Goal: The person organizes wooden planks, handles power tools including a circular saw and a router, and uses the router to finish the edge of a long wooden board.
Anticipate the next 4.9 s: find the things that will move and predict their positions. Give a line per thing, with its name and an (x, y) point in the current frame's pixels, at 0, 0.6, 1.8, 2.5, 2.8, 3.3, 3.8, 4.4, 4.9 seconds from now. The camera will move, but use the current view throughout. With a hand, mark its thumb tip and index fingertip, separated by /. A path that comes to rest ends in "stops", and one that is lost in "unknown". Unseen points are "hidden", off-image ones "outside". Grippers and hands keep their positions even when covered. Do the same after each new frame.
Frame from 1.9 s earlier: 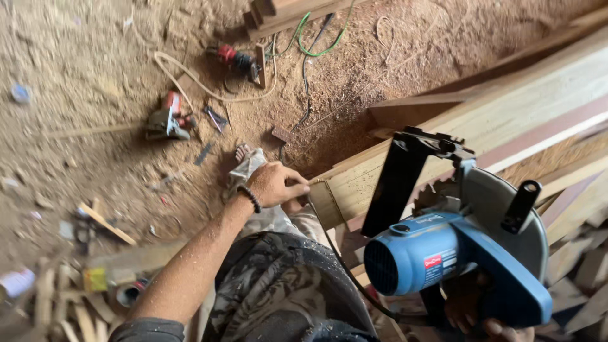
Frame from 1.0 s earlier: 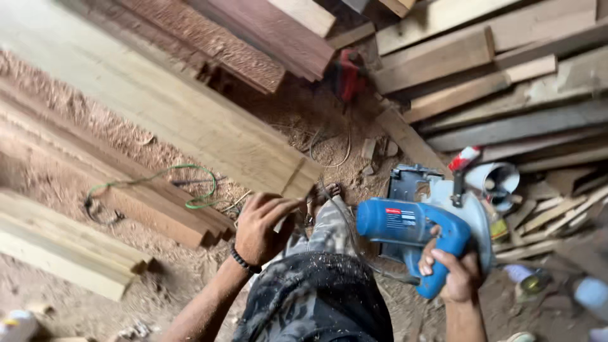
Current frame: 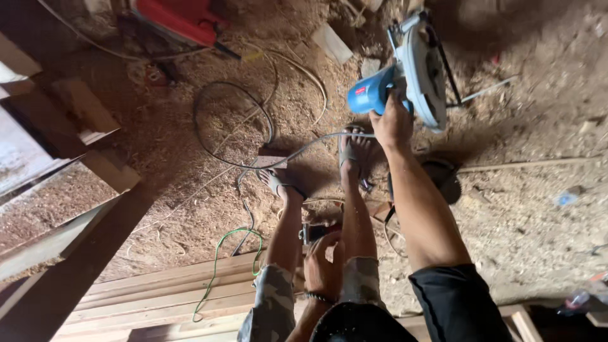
blue circular saw: (404, 81) (401, 97) (401, 97) (401, 97) hidden hidden hidden hidden hidden
red circular saw: (422, 184) (422, 184) outside outside outside outside outside stops
long pale wooden board: (67, 276) (67, 276) (67, 276) (80, 249) (66, 248) (77, 232) (73, 231) (69, 239) (70, 236)
left hand: (340, 250)/(342, 242) (349, 235)/(350, 226) outside outside outside outside outside outside outside
right hand: (370, 117)/(387, 94) (361, 204)/(368, 186) outside outside outside outside outside outside outside

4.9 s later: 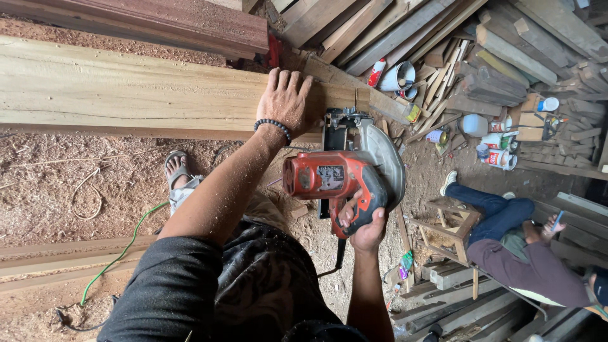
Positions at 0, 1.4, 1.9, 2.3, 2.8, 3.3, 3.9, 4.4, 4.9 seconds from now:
red circular saw: (349, 177) (348, 173) (348, 169) (347, 166) (347, 162) (347, 158) (348, 152) (347, 145) (347, 139)
long pale wooden board: (166, 93) (163, 94) (159, 92) (156, 89) (156, 89) (153, 89) stops
left hand: (313, 121)/(310, 84) (307, 111)/(311, 83) (320, 125)/(309, 85) (319, 126)/(308, 85) (321, 122)/(305, 89) (325, 119)/(305, 88) (325, 114)/(306, 85) (322, 110)/(307, 83) (317, 107)/(308, 81)
right hand: (384, 215)/(354, 199) (386, 213)/(356, 199) (386, 210)/(356, 196) (387, 207)/(356, 192) (387, 203)/(356, 190) (389, 197)/(358, 185) (390, 191)/(359, 179) (392, 184)/(359, 172) (392, 179)/(360, 167)

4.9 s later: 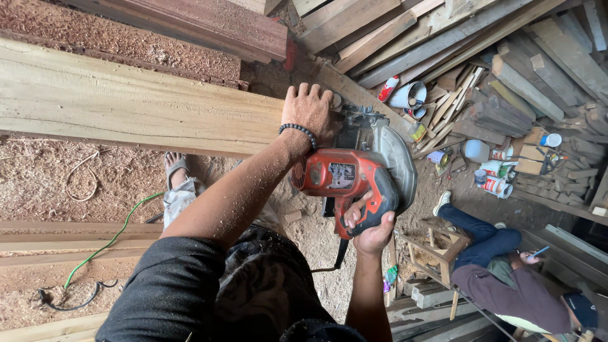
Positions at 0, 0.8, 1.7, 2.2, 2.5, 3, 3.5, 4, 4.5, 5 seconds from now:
red circular saw: (357, 173) (359, 167) (359, 160) (358, 138) (366, 158) (356, 233) (376, 244) (386, 218) (333, 200) (307, 198)
long pale wooden board: (171, 110) (173, 116) (172, 120) (136, 102) stops
left hand: (332, 137)/(327, 110) (336, 124)/(328, 106) (338, 115)/(324, 109) (341, 93)/(322, 92) (339, 96)/(312, 111) (371, 135)/(357, 133) (358, 131)/(349, 130) (361, 139)/(365, 133) (313, 216)/(314, 215) (267, 204)/(263, 201)
right hand: (396, 220)/(365, 202) (398, 213)/(367, 195) (398, 205)/(367, 187) (398, 176)/(358, 163) (388, 192)/(363, 211) (372, 275)/(366, 261) (388, 268)/(380, 257) (402, 223)/(395, 218) (335, 185)/(332, 185) (293, 192)/(295, 189)

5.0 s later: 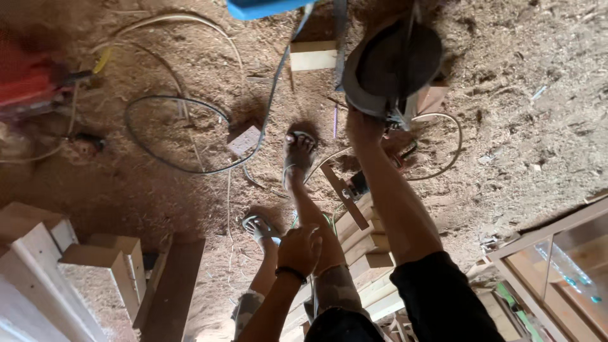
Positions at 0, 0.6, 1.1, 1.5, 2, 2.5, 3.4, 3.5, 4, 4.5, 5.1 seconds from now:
red circular saw: (391, 71) (372, 94) stops
red and black trim router: (366, 181) (366, 181) (371, 181) (384, 322) outside outside outside outside outside outside outside
long pale wooden board: (176, 290) (176, 290) (176, 290) (176, 290) (176, 290) (176, 290) (166, 300) (172, 297) (197, 282) (216, 282) (215, 291)
left hand: (321, 243)/(318, 231) (333, 208)/(331, 194) (357, 214)/(354, 189) outside unknown
right hand: (352, 111)/(351, 100) (370, 209)/(374, 205) (359, 197)/(359, 192) outside/(348, 324) outside outside outside outside outside outside outside

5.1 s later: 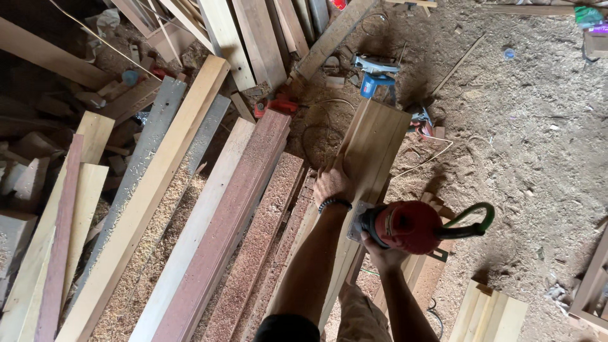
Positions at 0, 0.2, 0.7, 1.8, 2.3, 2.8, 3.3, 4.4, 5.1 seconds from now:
red and black trim router: (399, 226) (405, 209) (419, 165) (439, 120) (443, 109) (446, 98) (449, 92) (385, 256) (406, 195)
long pale wooden board: (340, 220) (343, 221) (351, 212) (347, 213) (348, 210) (349, 205) (351, 208) (347, 216) (347, 218)
right hand: (365, 236)/(395, 223) (370, 220)/(405, 205) (386, 182)/(425, 164) (393, 137)/(431, 122) (398, 127)/(434, 113) (401, 115)/(439, 101) (404, 112)/(439, 97) (346, 258)/(370, 236) (366, 196)/(387, 194)

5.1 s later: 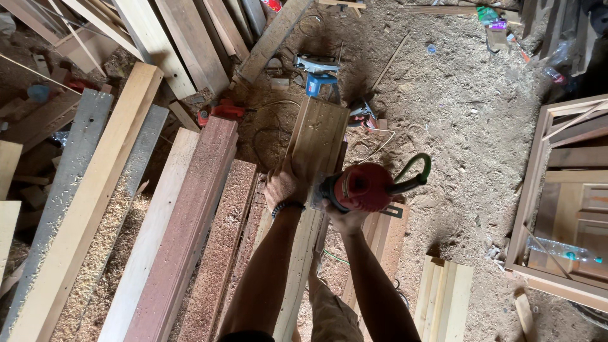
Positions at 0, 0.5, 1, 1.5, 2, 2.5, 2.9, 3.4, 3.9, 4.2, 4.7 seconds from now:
red and black trim router: (358, 188) (367, 151) (372, 116) (376, 98) (341, 247) (341, 253) (349, 227) (353, 184) (369, 115) (384, 69) (339, 220)
long pale wooden board: (306, 219) (308, 217) (306, 210) (307, 202) (304, 219) (302, 219) (305, 221) (305, 221) (304, 211) (305, 204) (293, 230)
right hand: (321, 194)/(341, 190) (330, 167)/(361, 149) (336, 133)/(371, 115) (339, 117)/(369, 100) (306, 252)/(332, 233) (303, 257)/(326, 231) (322, 226)/(320, 225) (315, 193)/(348, 178) (337, 132)/(367, 116) (346, 93)/(383, 75) (316, 228)/(348, 211)

